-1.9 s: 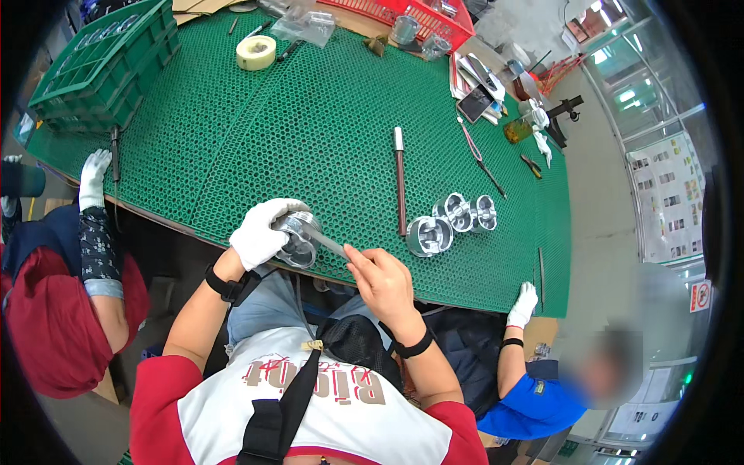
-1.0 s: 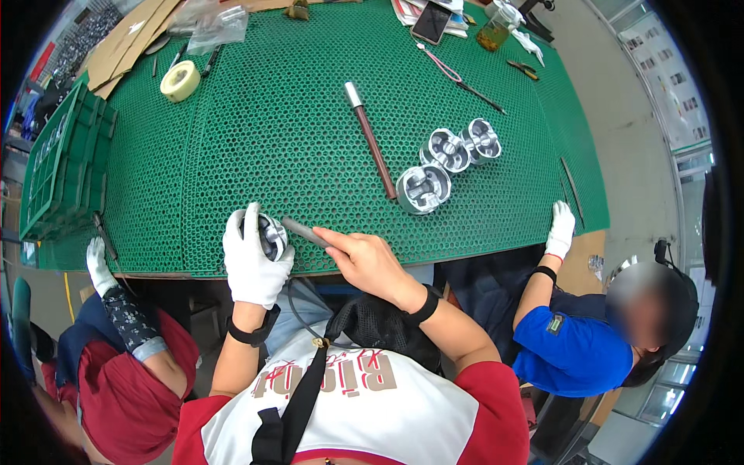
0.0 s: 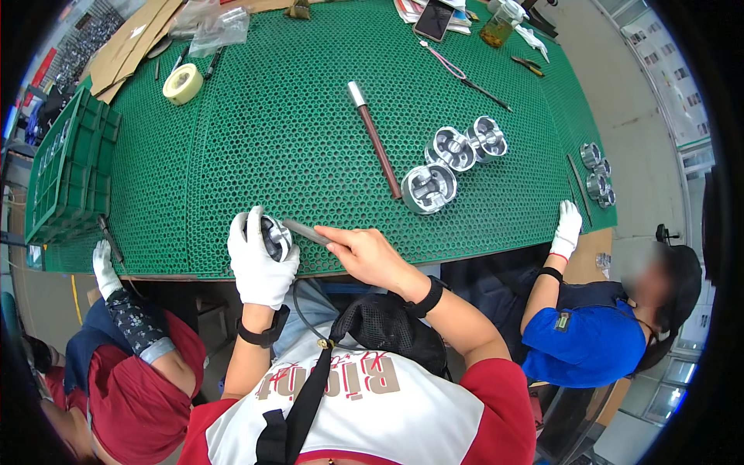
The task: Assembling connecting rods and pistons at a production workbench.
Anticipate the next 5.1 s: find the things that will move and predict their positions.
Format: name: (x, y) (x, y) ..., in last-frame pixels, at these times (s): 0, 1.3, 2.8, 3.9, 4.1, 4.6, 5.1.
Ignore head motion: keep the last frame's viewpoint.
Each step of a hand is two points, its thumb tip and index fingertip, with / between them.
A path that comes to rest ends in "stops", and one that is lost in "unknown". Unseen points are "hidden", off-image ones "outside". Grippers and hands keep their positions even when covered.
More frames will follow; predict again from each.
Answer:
left hand: (286, 246)/(256, 208) (284, 250)/(270, 222) (283, 251)/(271, 223) unknown
right hand: (329, 246)/(317, 225) (334, 253)/(325, 242) stops

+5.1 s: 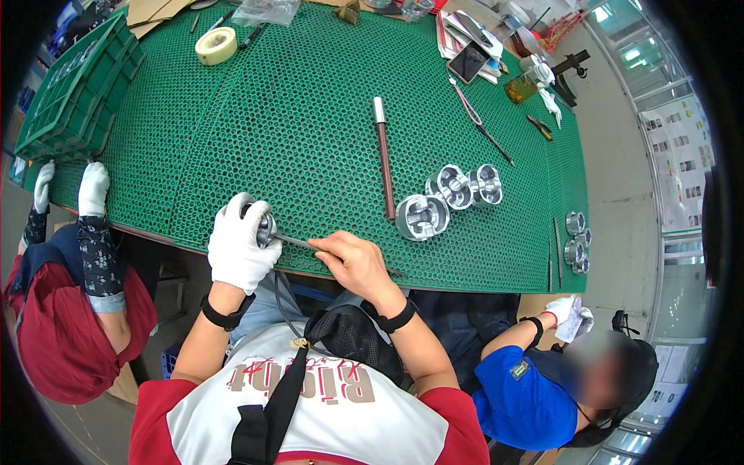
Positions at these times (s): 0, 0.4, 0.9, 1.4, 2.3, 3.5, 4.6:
flat metal hand file: (306, 244) (307, 244) (305, 243) (306, 241) (301, 231) (307, 233) (311, 228)
left hand: (268, 239)/(264, 210) (267, 240)/(264, 211) (266, 241)/(264, 213) (269, 239)/(263, 211) (276, 231)/(260, 193) (276, 228)/(262, 197) (278, 225)/(260, 196)
right hand: (319, 254)/(314, 244) (319, 254)/(314, 244) (318, 255)/(313, 244) (318, 251)/(313, 240) (317, 243)/(312, 230) (321, 245)/(316, 231) (324, 243)/(321, 230)

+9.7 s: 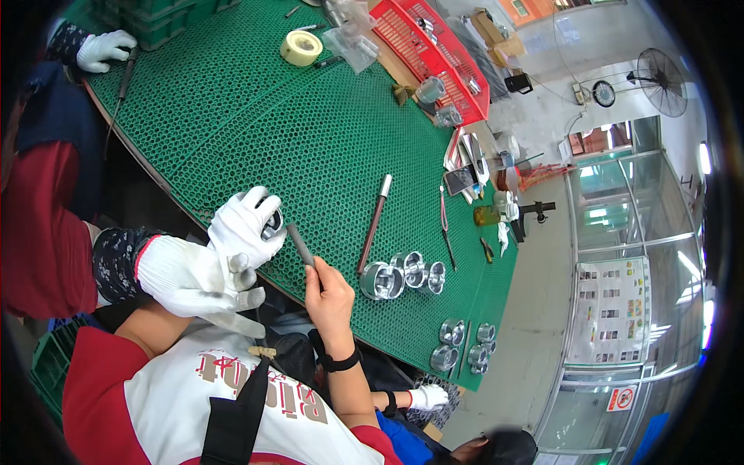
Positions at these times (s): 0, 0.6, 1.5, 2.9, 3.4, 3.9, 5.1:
silver metal piston: (271, 222) (270, 221) (270, 221) (230, 210) (220, 205) (213, 198) (419, 301)
flat metal hand file: (303, 250) (301, 250) (328, 207) (332, 219) stops
left hand: (280, 231)/(278, 206) (275, 232)/(277, 206) (278, 232)/(277, 205) (231, 222)/(230, 178) (220, 217)/(217, 171) (214, 209)/(212, 162) (409, 323)/(442, 278)
right hand: (310, 267)/(315, 257) (309, 267)/(312, 257) (331, 219)/(340, 201) (256, 376)/(257, 368) (245, 343)/(243, 319) (242, 347)/(247, 336) (348, 345)/(344, 336)

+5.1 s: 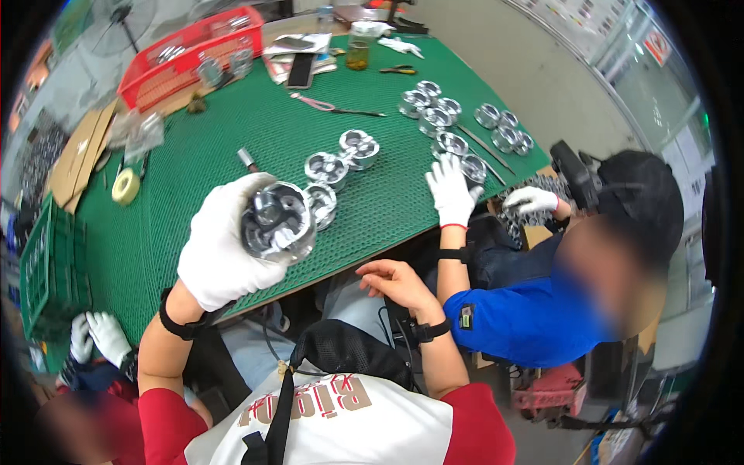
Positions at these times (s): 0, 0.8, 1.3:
silver metal piston: (278, 222) (403, 181) (372, 179)
left hand: (295, 246)/(266, 184) (410, 201)/(394, 183) (210, 325)/(210, 299)
right hand: (363, 278)/(357, 273) (366, 287)/(362, 283) (346, 301)/(331, 285)

